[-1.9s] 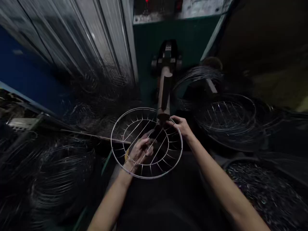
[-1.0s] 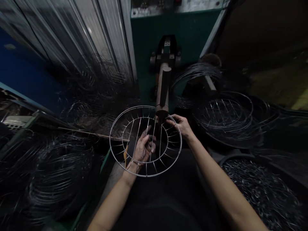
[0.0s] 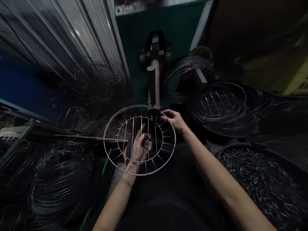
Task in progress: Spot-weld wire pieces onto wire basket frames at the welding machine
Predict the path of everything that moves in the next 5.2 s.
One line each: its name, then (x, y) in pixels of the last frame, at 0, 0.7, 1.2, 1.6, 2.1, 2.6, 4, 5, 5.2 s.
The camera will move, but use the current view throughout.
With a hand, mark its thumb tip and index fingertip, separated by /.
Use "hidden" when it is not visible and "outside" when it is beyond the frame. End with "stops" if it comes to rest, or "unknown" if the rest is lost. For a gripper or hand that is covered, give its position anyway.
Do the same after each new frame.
left hand: (145, 135)/(144, 125) (146, 133)/(144, 124) (146, 136)/(143, 126) (145, 137)/(144, 126) (143, 135)/(141, 125) (142, 131)/(141, 122) (141, 125)/(143, 121) stops
right hand: (162, 118)/(161, 116) (169, 123)/(167, 119) (173, 126)/(171, 124) (172, 128)/(170, 125) (161, 122)/(162, 120) (160, 119)/(165, 113) (161, 120)/(161, 117) (161, 118)/(164, 113) (165, 121)/(166, 115)

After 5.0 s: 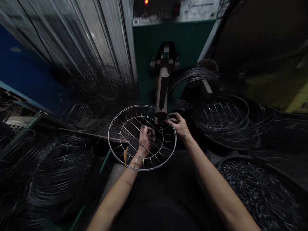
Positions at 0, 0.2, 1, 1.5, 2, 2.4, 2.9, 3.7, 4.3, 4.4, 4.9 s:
round wire basket with many ribs: (142, 137) (141, 137) (144, 137) (143, 139) (143, 138) (148, 142) (147, 146) (146, 143) stops
left hand: (148, 126)/(150, 130) (147, 126)/(149, 130) (146, 125)/(146, 128) (148, 127)/(149, 130) (149, 127)/(149, 129) (151, 129)/(150, 132) (149, 132)/(148, 134) (149, 129)/(147, 132) (145, 128)/(144, 131) (145, 129)/(144, 131) (148, 130)/(145, 133)
right hand: (166, 121)/(169, 117) (170, 124)/(172, 119) (165, 123)/(167, 122) (165, 122)/(167, 121) (179, 128)/(178, 125) (177, 130)/(175, 128) (165, 123)/(166, 122) (175, 129)/(174, 126) (165, 121)/(166, 121) (164, 121)/(165, 120) (170, 125)/(168, 122)

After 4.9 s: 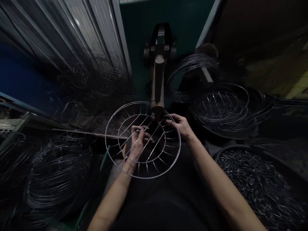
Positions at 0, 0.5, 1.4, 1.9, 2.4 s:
round wire basket with many ribs: (143, 139) (142, 140) (135, 143) (141, 139) (154, 116)
left hand: (144, 128)/(140, 131) (141, 129)/(138, 131) (138, 130)/(138, 135) (145, 127)/(140, 133) (152, 113)/(146, 120)
right hand: (167, 121)/(165, 117) (160, 116)/(160, 116) (189, 151)/(187, 149) (185, 152)/(184, 149) (186, 151)/(184, 147)

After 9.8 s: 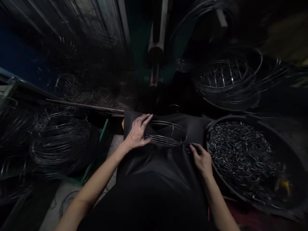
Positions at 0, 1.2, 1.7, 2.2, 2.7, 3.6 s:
wire basket frame with few ribs: (165, 133) (171, 122) (165, 122) (166, 119) (166, 113) (165, 108)
left hand: (152, 138)/(150, 116) (165, 127)/(168, 113) (157, 122)/(157, 109) (156, 122)/(155, 109) (156, 120)/(156, 107) (156, 114)/(157, 103)

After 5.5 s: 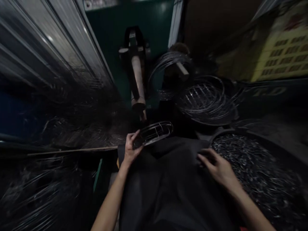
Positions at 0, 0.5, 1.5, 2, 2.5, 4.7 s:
wire basket frame with few ribs: (154, 133) (163, 142) (162, 133) (162, 132) (161, 130) (150, 142)
left hand: (143, 141)/(138, 128) (154, 147)/(151, 131) (154, 143)/(149, 129) (153, 142)/(150, 129) (152, 139)/(149, 127) (139, 146)/(133, 135)

